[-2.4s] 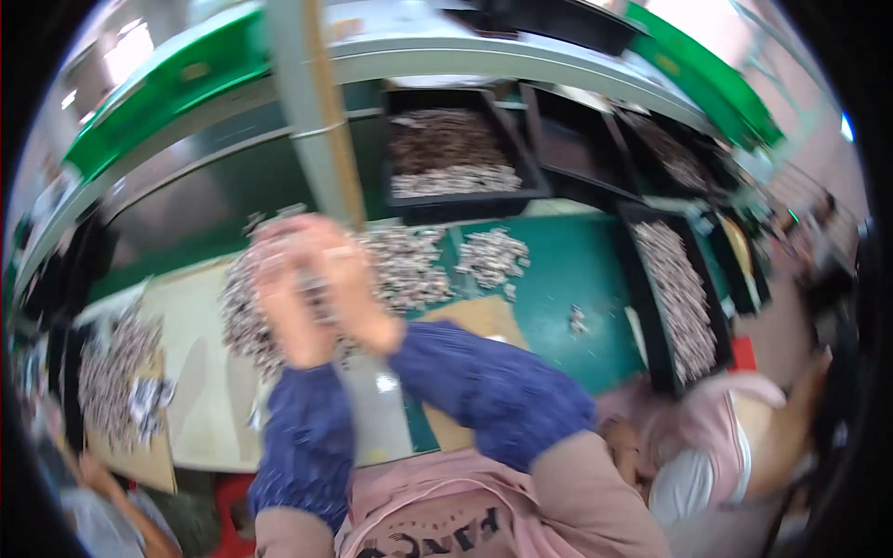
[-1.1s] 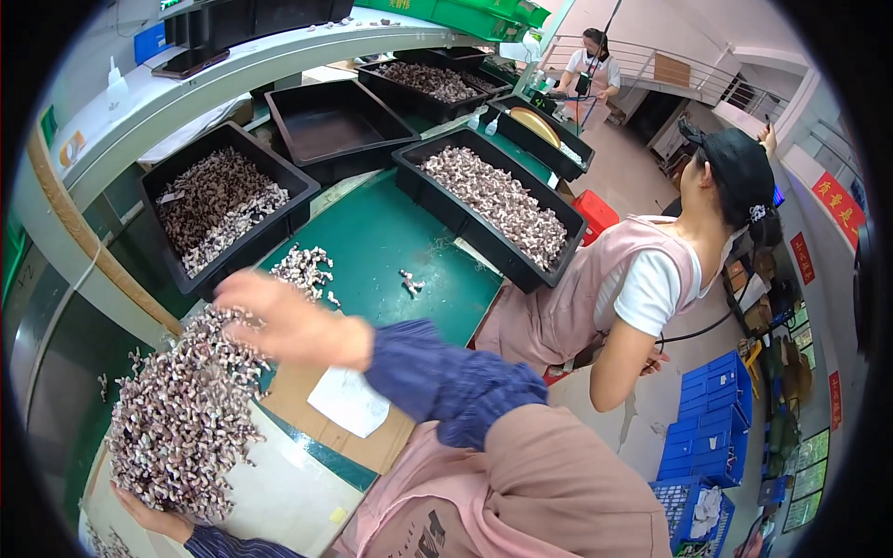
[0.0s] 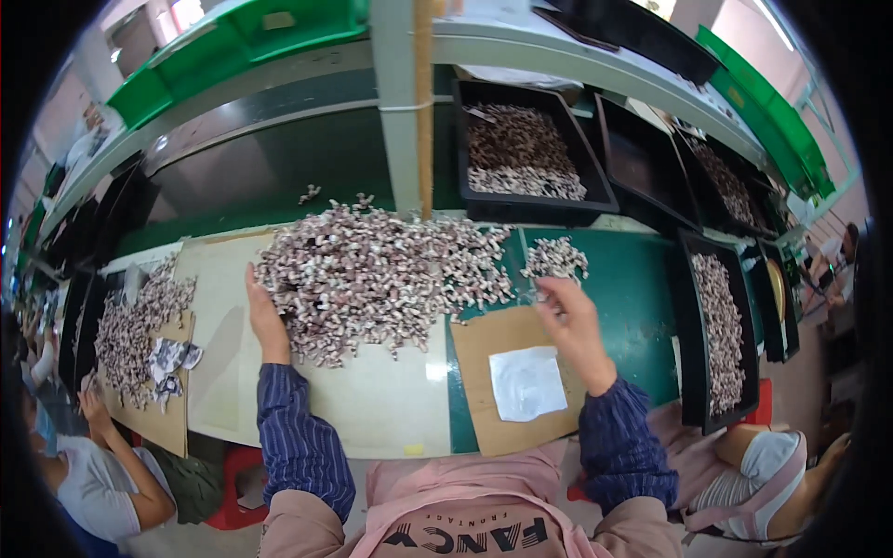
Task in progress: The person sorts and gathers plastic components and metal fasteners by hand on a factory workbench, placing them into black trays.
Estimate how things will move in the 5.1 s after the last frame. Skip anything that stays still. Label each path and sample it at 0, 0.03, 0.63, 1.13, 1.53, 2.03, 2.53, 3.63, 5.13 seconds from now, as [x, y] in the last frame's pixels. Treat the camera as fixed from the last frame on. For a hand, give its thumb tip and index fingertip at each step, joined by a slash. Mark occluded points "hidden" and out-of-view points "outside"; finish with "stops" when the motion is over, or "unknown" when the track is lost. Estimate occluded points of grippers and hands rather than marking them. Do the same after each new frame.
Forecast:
small cluster of brown-white plastic parts: [310, 194] [310, 194] [310, 194] [325, 209] [315, 183] [336, 251] hidden hidden hidden
left hand: [253, 288]/[249, 268] [254, 289]/[249, 270] [266, 292]/[257, 273] [290, 292]/[266, 275] [294, 286]/[270, 270] [294, 285]/[268, 269] [290, 295]/[268, 278] [256, 294]/[250, 284] [276, 296]/[261, 286]
right hand: [546, 307]/[547, 286] [524, 303]/[522, 282] [335, 197]/[329, 186] [331, 202]/[325, 200] [320, 190]/[321, 182] [338, 243]/[337, 237] [337, 229]/[339, 223] [581, 285]/[577, 280] [629, 327]/[627, 323]

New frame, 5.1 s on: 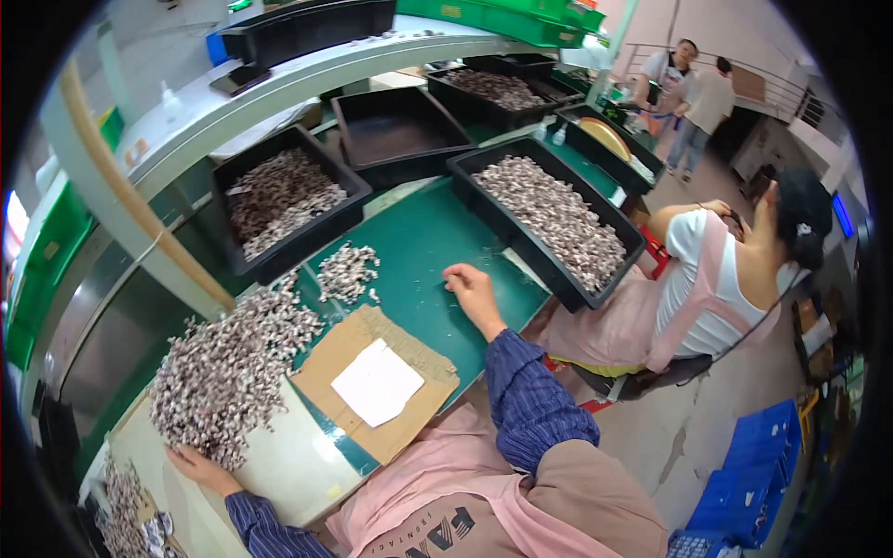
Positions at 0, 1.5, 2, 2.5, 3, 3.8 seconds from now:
small white plastic part: hidden hidden hidden hidden [417, 282] [455, 275]
left hand: [182, 443]/[171, 443] [181, 460]/[168, 459] [192, 465]/[173, 461] [194, 475]/[176, 471] [272, 411]/[267, 402] [296, 367]/[295, 365]
right hand: [452, 276]/[448, 274] [439, 285]/[434, 282] [408, 280]/[404, 276] [381, 292]/[390, 289] [420, 283]/[422, 283] [449, 283]/[449, 277]

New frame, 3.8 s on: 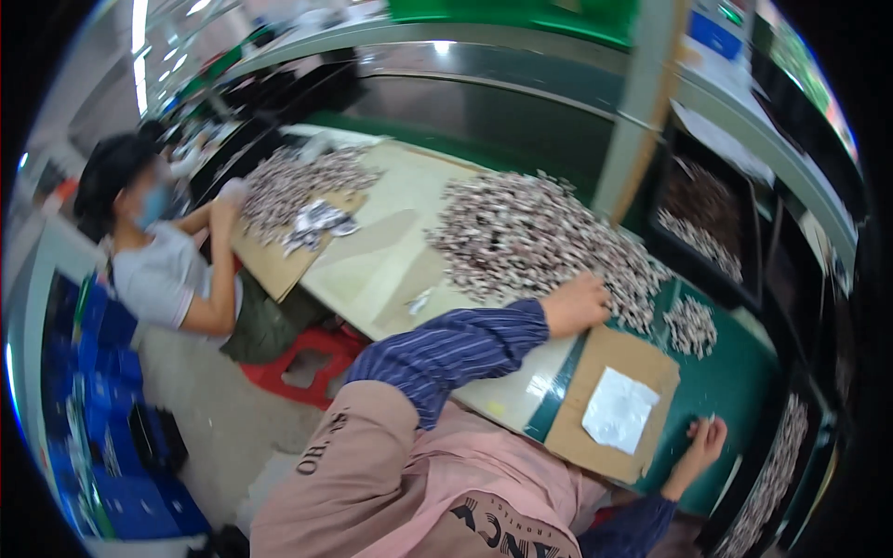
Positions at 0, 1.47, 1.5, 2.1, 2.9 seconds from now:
small white plastic part: [712, 418] [697, 402] [696, 401] [692, 405] [635, 424]
left hand: [593, 316]/[593, 314] outside outside [558, 323]/[562, 320] [521, 352]/[519, 341]
right hand: [704, 417]/[707, 415] [692, 405]/[695, 404] [692, 406]/[694, 404] [688, 410]/[691, 404] [639, 432]/[644, 425]

